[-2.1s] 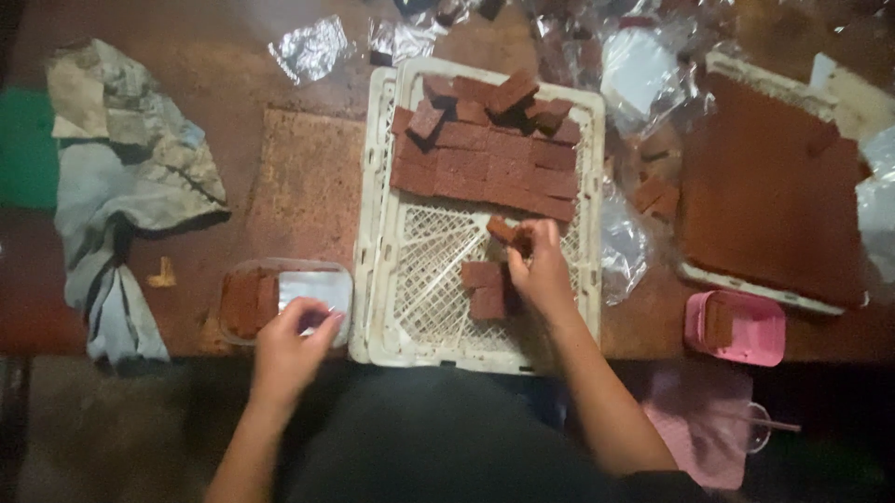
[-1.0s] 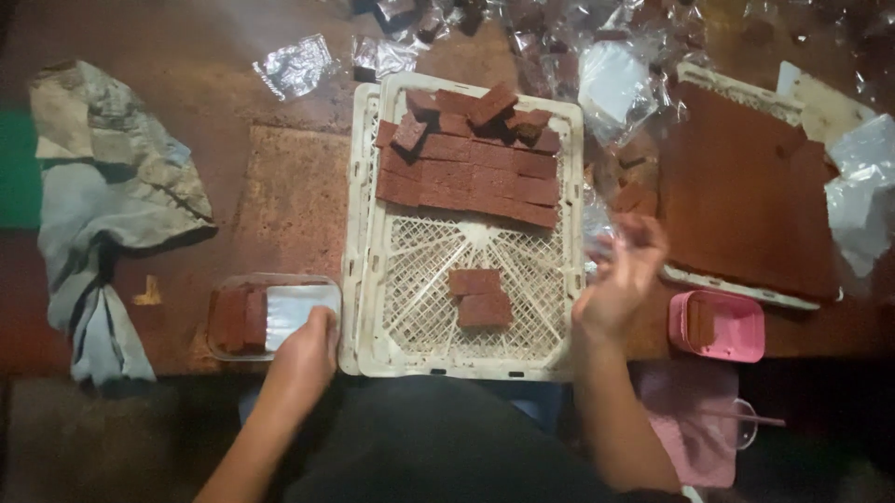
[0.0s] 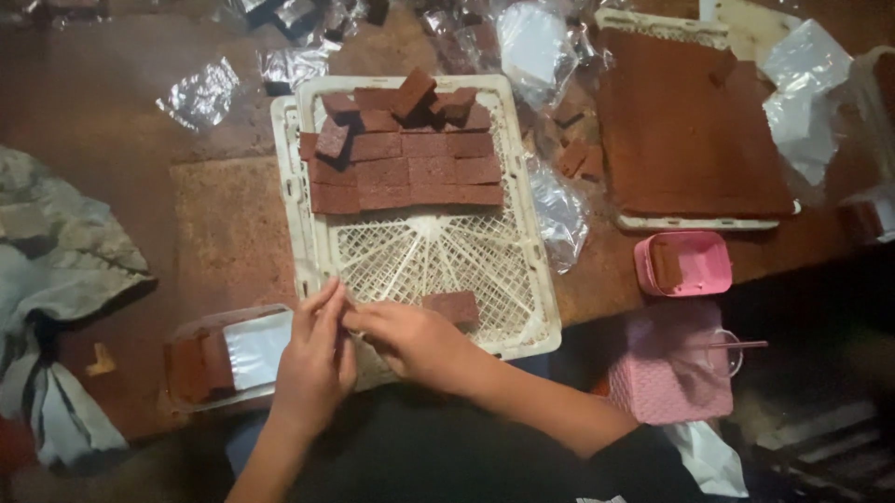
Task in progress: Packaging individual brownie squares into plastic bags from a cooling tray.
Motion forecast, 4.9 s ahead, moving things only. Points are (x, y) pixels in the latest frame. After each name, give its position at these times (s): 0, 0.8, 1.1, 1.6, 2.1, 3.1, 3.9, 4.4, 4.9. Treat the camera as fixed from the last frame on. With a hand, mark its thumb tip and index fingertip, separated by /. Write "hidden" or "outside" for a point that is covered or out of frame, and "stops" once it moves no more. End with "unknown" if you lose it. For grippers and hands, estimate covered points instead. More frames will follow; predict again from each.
brownie piece: (450, 307) (439, 321) (428, 286) (384, 298) (377, 275) hidden hidden hidden hidden
brownie piece: hidden hidden hidden hidden hidden hidden (435, 288) (386, 345) (384, 345)
small clear plastic bag: hidden hidden (349, 344) (365, 303) (392, 281) hidden hidden hidden hidden
left hand: (344, 333)/(344, 288) (277, 369)/(285, 350) (337, 349)/(342, 302) (359, 321)/(359, 271) (416, 342)/(429, 307) (396, 327)/(397, 298) (301, 356)/(290, 329) (301, 363)/(297, 345) (309, 361)/(299, 361)
right hand: (373, 349)/(340, 319) (454, 329)/(444, 300) (425, 314)/(454, 275) (386, 316)/(394, 275) (407, 291)/(412, 282) (402, 92)/(427, 71) (435, 291)/(450, 261) (396, 353)/(394, 321) (392, 349)/(394, 322)

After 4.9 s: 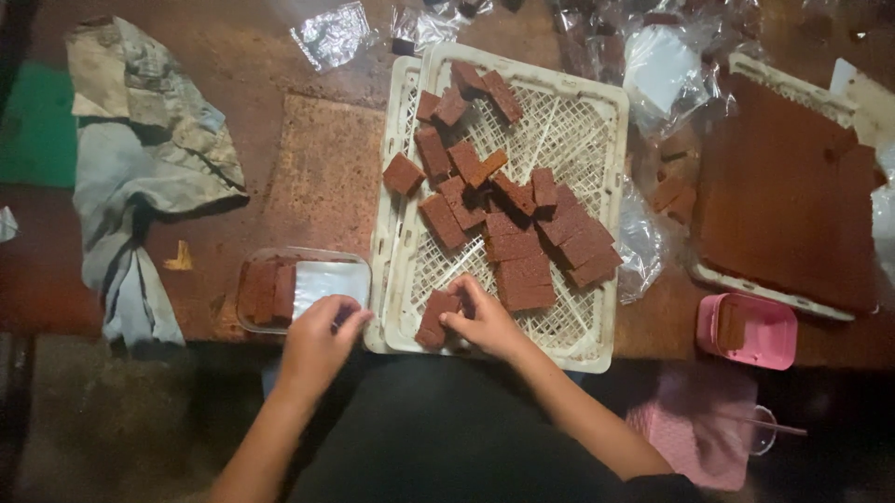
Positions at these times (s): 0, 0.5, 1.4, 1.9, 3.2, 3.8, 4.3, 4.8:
brownie piece: (438, 320) (401, 296) hidden hidden hidden hidden hidden hidden
brownie piece: (512, 193) (512, 193) (534, 181) (428, 285) hidden hidden hidden hidden
brownie piece: (544, 189) (544, 189) (544, 189) (544, 189) (407, 267) (393, 283) hidden hidden
small clear plastic bag: hidden hidden hidden hidden hidden (380, 300) (408, 292) (477, 166)
left hand: (367, 314)/(359, 312) (380, 304)/(393, 265) (350, 310)/(352, 309) (414, 291)/(433, 247) (374, 293)/(394, 277) (381, 309)/(397, 260) (403, 303)/(419, 262) (380, 298)/(377, 275)
right hand: (445, 326)/(452, 301) (409, 318)/(405, 322) (529, 204)/(552, 186) (424, 287)/(412, 274) (421, 287)/(423, 268) (409, 304)/(407, 297) (413, 301)/(403, 291) (487, 235)/(469, 213)

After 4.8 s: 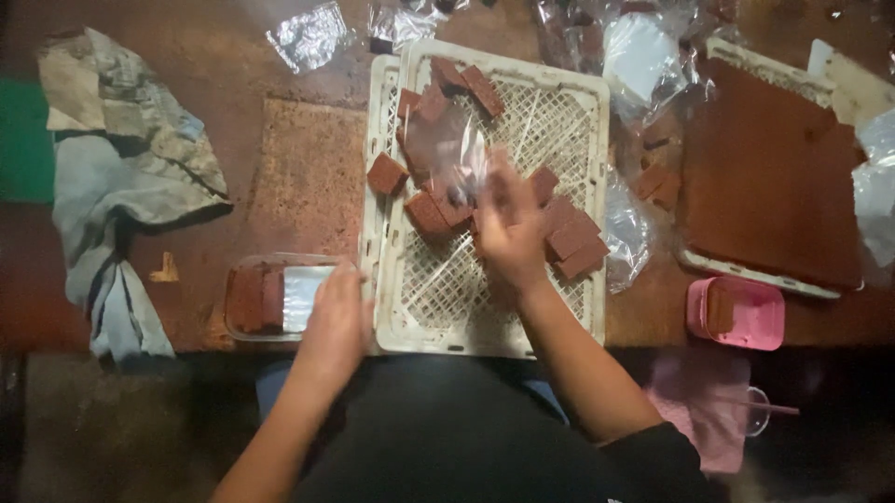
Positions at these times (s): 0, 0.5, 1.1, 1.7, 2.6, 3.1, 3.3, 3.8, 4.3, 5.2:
brownie piece: (472, 162) (472, 163) (370, 273) (398, 245) hidden hidden hidden hidden hidden hidden
brownie piece: (450, 157) (450, 157) (450, 157) (450, 157) (368, 232) (369, 223) hidden hidden hidden hidden
brownie piece: (415, 149) (415, 149) (415, 149) (415, 149) (415, 149) (415, 149) (415, 149) (406, 161) (367, 262) hidden
brownie piece: (386, 175) (386, 175) (386, 175) (386, 175) (386, 175) (386, 175) (386, 175) (386, 175) (386, 175) (368, 227)
small clear plastic bag: hidden hidden hidden hidden (357, 286) (390, 237) (417, 236) hidden hidden hidden
left hand: (369, 298)/(365, 275) (358, 308)/(350, 304) (358, 288)/(371, 244) (443, 334)/(464, 306) (361, 288)/(363, 267) (403, 293)/(420, 276) (414, 303)/(432, 272) (339, 301)/(344, 300) (362, 287)/(373, 233) (356, 308)/(357, 303)
right hand: (473, 230)/(453, 208) (460, 178)/(488, 152) (385, 292)/(378, 289) (414, 249)/(442, 199) (379, 259)/(396, 233) (397, 251)/(410, 233) (424, 235)/(397, 216) (405, 178)/(416, 151) (385, 286)/(378, 270) (373, 234)/(360, 219)

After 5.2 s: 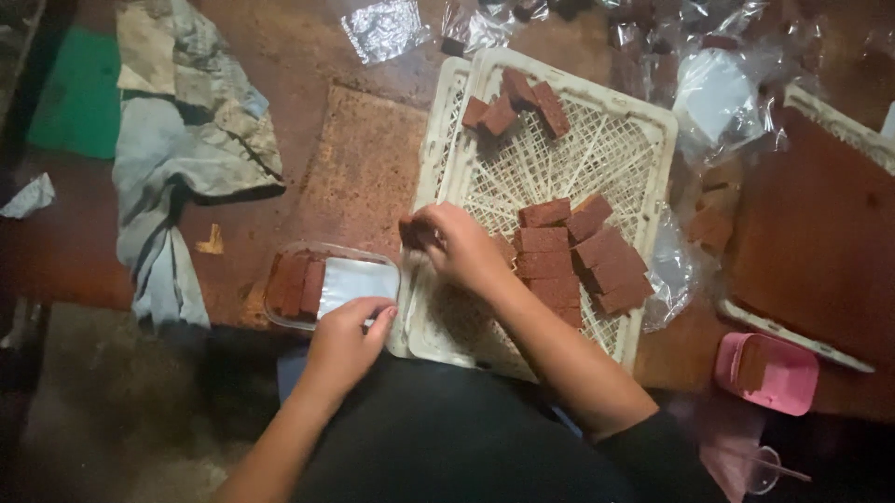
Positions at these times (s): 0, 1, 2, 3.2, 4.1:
brownie piece: (483, 226) (483, 226) (433, 259) hidden hidden
brownie piece: (501, 249) (501, 249) hidden (455, 302) hidden
left hand: (392, 311)/(393, 306) (386, 325)/(395, 312) (447, 329)/(466, 299) (410, 300)/(435, 259) (398, 319)/(382, 320)
right hand: (420, 241)/(411, 224) (528, 228)/(536, 182) (446, 282)/(458, 263) (448, 313)/(437, 302) (568, 194)/(588, 181)

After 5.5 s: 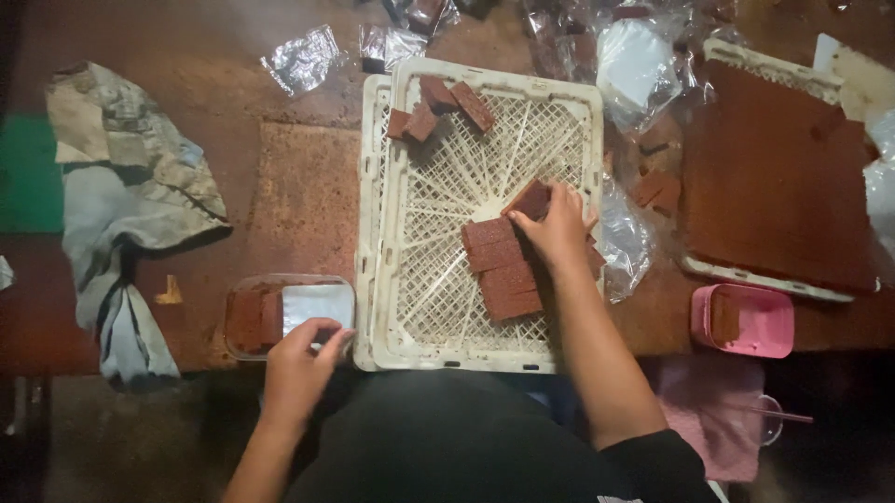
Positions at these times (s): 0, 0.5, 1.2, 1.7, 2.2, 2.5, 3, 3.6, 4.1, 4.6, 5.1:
brownie piece: (527, 201) (373, 312) (433, 283) hidden hidden hidden hidden hidden hidden hidden hidden
brownie piece: (487, 232) (487, 232) (487, 232) (503, 222) (376, 292) (390, 302) (455, 306) hidden hidden hidden hidden
brownie piece: (494, 256) (494, 256) (494, 256) (494, 256) (494, 256) (494, 256) (494, 256) (480, 268) (447, 286) (417, 309) (430, 277)
left hand: (348, 336)/(340, 332) (370, 328)/(378, 281) (404, 345)/(422, 319) (333, 319)/(337, 308) (371, 315)/(372, 267) (379, 316)/(394, 274) (446, 369)/(463, 332) (354, 327)/(344, 322) (345, 325)/(348, 309) (402, 323)/(421, 274) (449, 331)/(456, 294)
right hand: (509, 217)/(546, 184) (394, 341)/(405, 328) (435, 302)/(423, 280) (502, 247)/(509, 227) (411, 314)/(388, 311) (403, 331)/(390, 324) (465, 318)/(433, 289) (475, 299)/(480, 250) (447, 288)/(460, 262) (434, 339)/(427, 327) (449, 300)/(454, 296)

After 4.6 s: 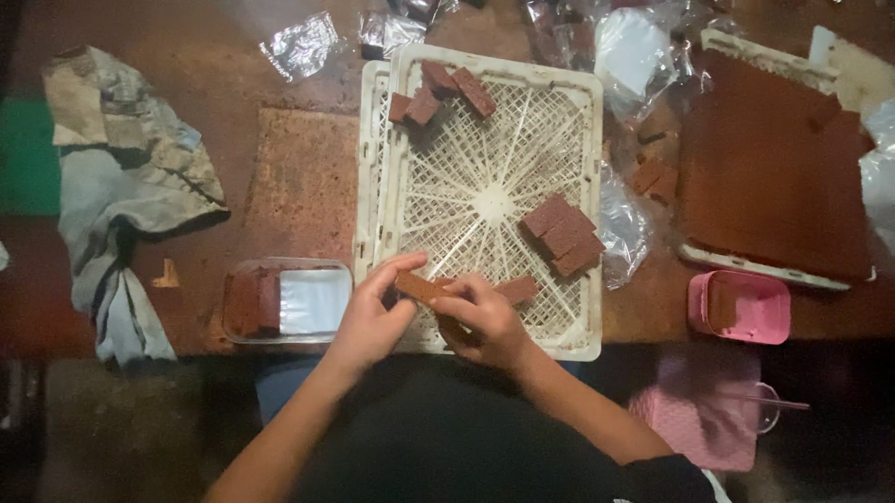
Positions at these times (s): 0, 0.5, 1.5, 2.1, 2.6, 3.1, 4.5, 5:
brownie piece: (421, 289) (434, 257) hidden hidden hidden hidden hidden hidden
brownie piece: hidden hidden (451, 272) (407, 274) (388, 258) (438, 298) hidden hidden
brownie piece: (515, 291) (515, 291) (515, 291) (515, 291) (515, 291) (515, 291) (490, 283) (425, 276)
small clear plastic bag: hidden hidden hidden (368, 250) (408, 251) (455, 274) hidden hidden
left hand: (406, 304)/(426, 256) (453, 311)/(461, 273) (353, 294)/(367, 277) (401, 289)/(413, 247) (449, 313)/(460, 275) (450, 316)/(440, 276) (347, 305)/(363, 280) (401, 309)/(413, 264)
right hand: (438, 321)/(431, 308) (453, 281)/(459, 277) (467, 298)/(459, 258) (408, 295)/(409, 265) (432, 286)/(433, 283) (482, 253)/(463, 259) (484, 310)/(491, 275) (418, 294)/(442, 259)

